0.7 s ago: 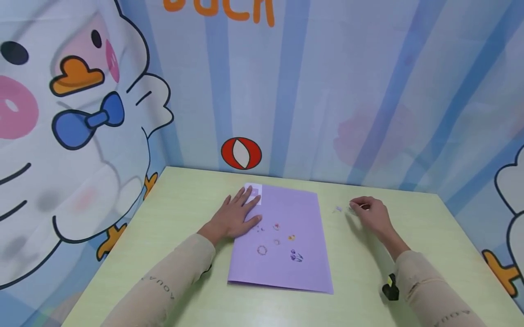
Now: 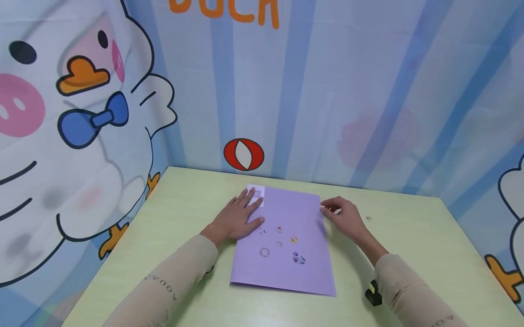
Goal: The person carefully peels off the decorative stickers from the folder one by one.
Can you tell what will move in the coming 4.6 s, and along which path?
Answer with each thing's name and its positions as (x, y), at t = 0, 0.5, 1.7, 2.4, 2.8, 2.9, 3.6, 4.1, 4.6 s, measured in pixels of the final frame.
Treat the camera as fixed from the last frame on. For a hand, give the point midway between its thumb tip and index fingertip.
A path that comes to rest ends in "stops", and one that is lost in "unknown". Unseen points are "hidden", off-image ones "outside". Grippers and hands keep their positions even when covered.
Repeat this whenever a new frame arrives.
right hand: (317, 203) (303, 207) (278, 224) (276, 227) (277, 227) (277, 227) (280, 227) (281, 223) (284, 221)

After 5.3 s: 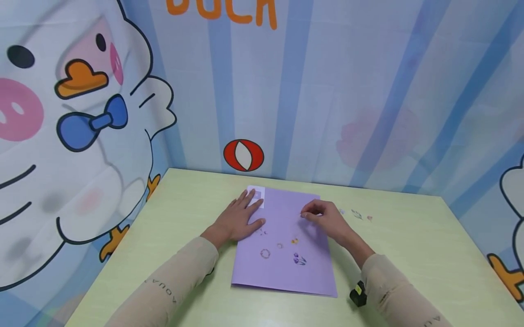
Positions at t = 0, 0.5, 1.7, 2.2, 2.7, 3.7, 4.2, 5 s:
small red flower sticker: (300, 218) (307, 215) (342, 213) (356, 211) (370, 212) (381, 220) stops
right hand: (298, 210) (303, 209) (338, 207) (352, 205) (364, 206) (374, 214) stops

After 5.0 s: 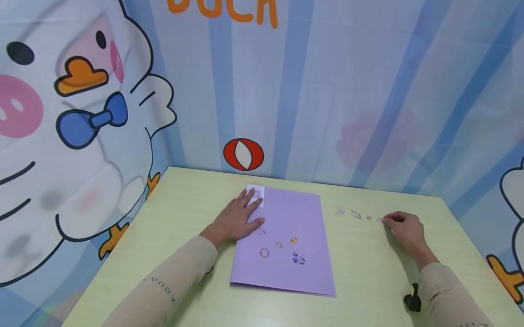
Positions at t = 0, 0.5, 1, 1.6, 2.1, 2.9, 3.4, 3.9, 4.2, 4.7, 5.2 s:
small purple patterned sticker: (262, 232) (262, 232) (262, 232) (262, 232) (262, 232) (262, 232) (263, 232) (263, 232) (263, 231) (263, 232) (271, 226)
right hand: (374, 214) (376, 213) (368, 207) (323, 201) (306, 204) (266, 218) (260, 227) (261, 228) (262, 225) (263, 223) (270, 219)

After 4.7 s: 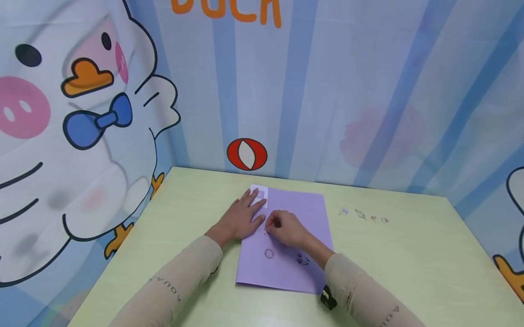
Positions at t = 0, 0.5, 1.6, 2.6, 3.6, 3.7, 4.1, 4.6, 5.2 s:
small purple patterned sticker: (267, 232) (275, 226) (290, 217) (335, 210) (378, 207) (381, 208) (395, 216) (398, 221) (397, 224)
right hand: (267, 222) (274, 219) (290, 213) (332, 207) (371, 204) (374, 205) (388, 211) (393, 216) (396, 215)

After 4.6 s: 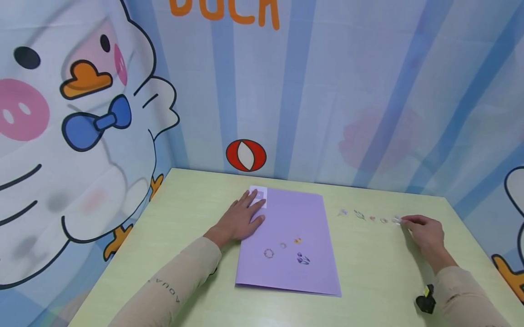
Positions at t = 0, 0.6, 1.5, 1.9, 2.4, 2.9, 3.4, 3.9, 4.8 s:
right hand: (392, 216) (395, 215) (378, 205) (358, 201) (338, 204) (319, 213) (305, 224) (297, 232) (296, 234)

